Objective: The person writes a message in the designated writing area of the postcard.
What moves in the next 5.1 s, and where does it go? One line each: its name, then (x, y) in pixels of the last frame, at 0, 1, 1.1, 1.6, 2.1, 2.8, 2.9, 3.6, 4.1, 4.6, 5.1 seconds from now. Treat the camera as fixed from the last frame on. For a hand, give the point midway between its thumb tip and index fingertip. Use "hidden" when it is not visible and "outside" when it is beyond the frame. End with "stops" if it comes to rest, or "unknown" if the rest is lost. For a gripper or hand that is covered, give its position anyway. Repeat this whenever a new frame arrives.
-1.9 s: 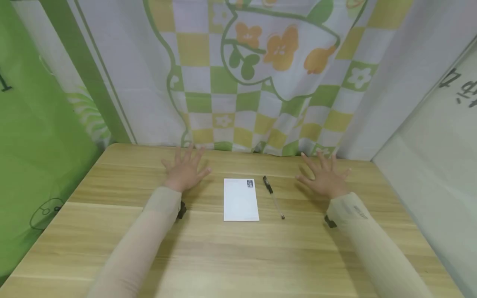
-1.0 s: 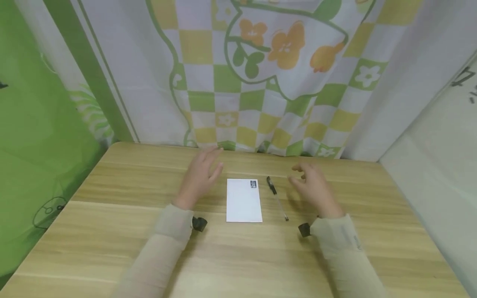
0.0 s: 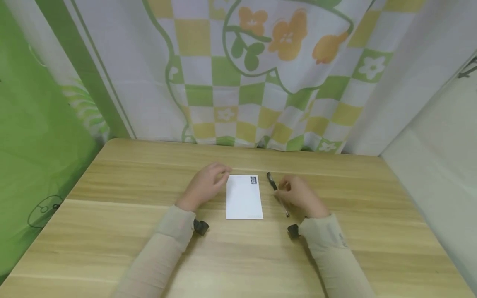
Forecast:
clear pen with black grip: (279, 195) (277, 194) (277, 194) (278, 194) (271, 193) (261, 197) (260, 197) (257, 194) (260, 182) (266, 179) (268, 176)
pen cap with black clip: (270, 178) (266, 178) (266, 178) (264, 179) (253, 178) (243, 182) (242, 182) (239, 179) (240, 173) stops
left hand: (234, 172) (233, 180) (233, 181) (237, 181) (240, 182) (243, 177) (243, 178) (238, 174) (236, 169) (239, 171) (241, 173)
right hand: (279, 191) (279, 194) (279, 194) (279, 193) (270, 193) (263, 197) (261, 197) (264, 187) (259, 178) stops

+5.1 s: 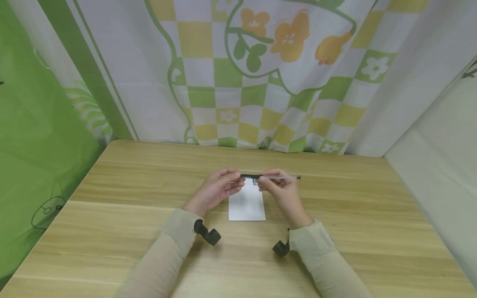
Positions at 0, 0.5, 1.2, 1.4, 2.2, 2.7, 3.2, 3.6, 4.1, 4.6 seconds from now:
clear pen with black grip: (271, 177) (271, 177) (271, 176) (272, 176) (275, 175) (280, 173) stops
pen cap with black clip: (245, 175) (246, 176) (245, 174) (244, 174) (237, 171) (220, 166) (203, 165) (199, 171) stops
left hand: (243, 175) (242, 176) (240, 175) (239, 175) (233, 172) (218, 168) (204, 168) (200, 173) stops
right hand: (263, 177) (264, 176) (264, 175) (265, 175) (268, 174) (274, 174) stops

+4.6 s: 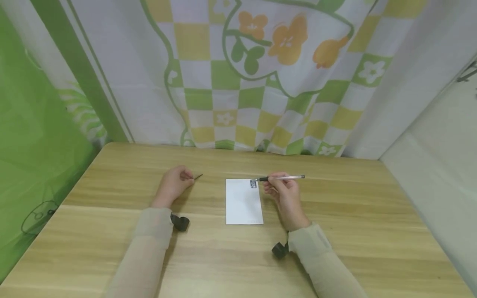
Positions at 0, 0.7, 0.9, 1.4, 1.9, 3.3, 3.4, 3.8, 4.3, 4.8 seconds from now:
clear pen with black grip: (279, 178) (277, 179) (277, 179) (275, 179) (274, 179) (269, 181) (267, 181) (263, 172) (255, 169) (251, 172)
left hand: (197, 179) (198, 174) (201, 172) (217, 176) (225, 180) (230, 191) unknown
right hand: (271, 177) (270, 178) (269, 178) (268, 178) (268, 179) (264, 180) (262, 179) (255, 172) (246, 169) (245, 171)

